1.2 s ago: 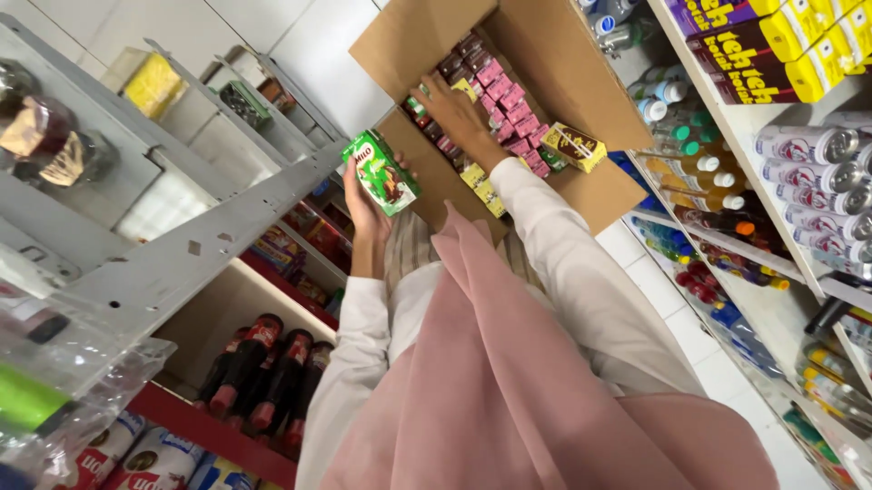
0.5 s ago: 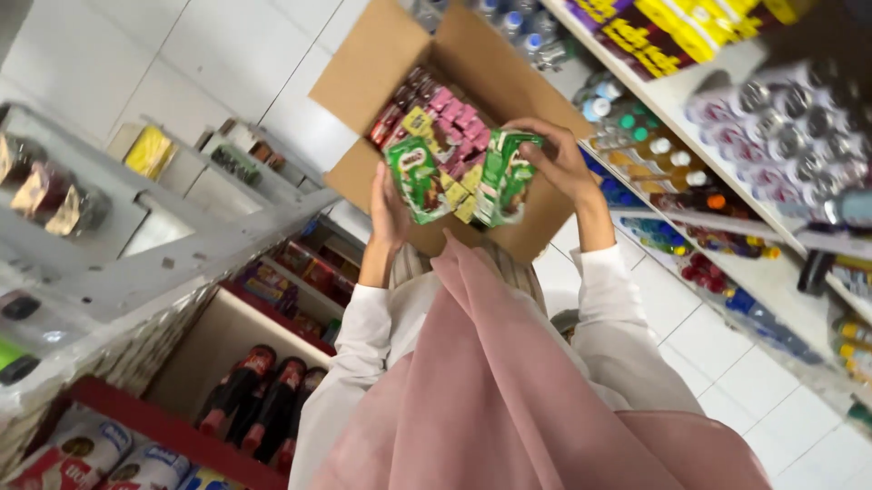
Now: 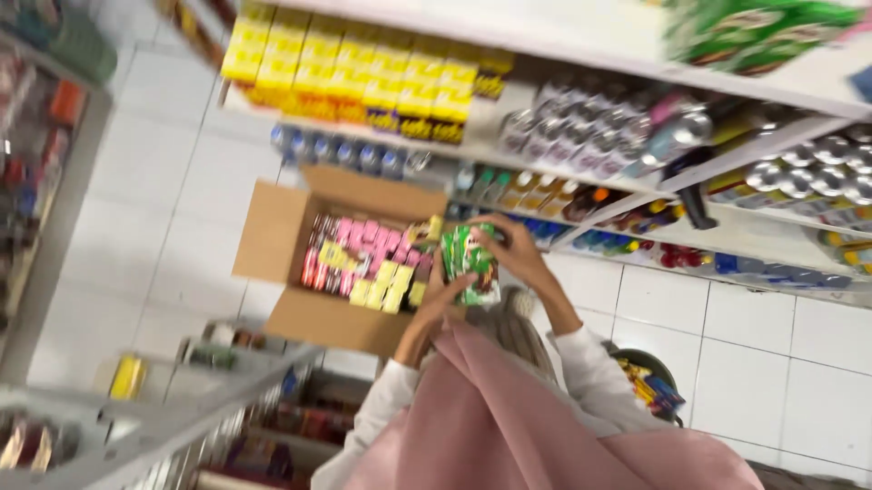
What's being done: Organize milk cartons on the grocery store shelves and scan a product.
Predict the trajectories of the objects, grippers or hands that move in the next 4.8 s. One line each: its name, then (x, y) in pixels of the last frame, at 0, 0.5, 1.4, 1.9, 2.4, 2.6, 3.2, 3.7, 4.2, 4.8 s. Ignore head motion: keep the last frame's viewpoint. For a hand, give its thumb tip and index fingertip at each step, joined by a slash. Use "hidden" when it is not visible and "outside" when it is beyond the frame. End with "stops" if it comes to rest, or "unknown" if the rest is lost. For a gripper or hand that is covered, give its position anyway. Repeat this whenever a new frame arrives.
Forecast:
green Milo carton: (456, 261) (498, 237) (657, 145) outside outside outside outside outside outside outside
green Milo carton: (476, 264) (560, 277) (666, 196) outside outside outside outside outside outside outside
left hand: (473, 275)/(454, 240) (548, 274)/(560, 269) (676, 219)/(611, 134) outside outside outside outside outside outside outside
right hand: (473, 235)/(469, 225) (575, 254)/(569, 237) (849, 225)/outside outside outside outside outside outside outside (812, 49)/outside

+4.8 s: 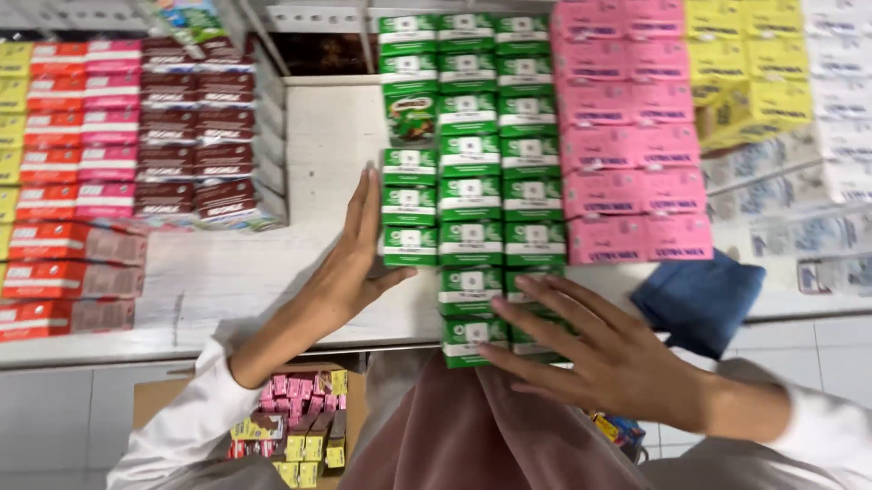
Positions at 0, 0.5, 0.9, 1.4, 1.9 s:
left hand: (413, 275)/(372, 168) (428, 266)/(377, 180) (437, 245)/(384, 164) (451, 255)/(393, 174) (410, 259)/(370, 189)
right hand: (519, 388)/(483, 334) (463, 361)/(484, 343) (474, 362)/(492, 349) (480, 356)/(503, 347) (508, 348)/(568, 293)

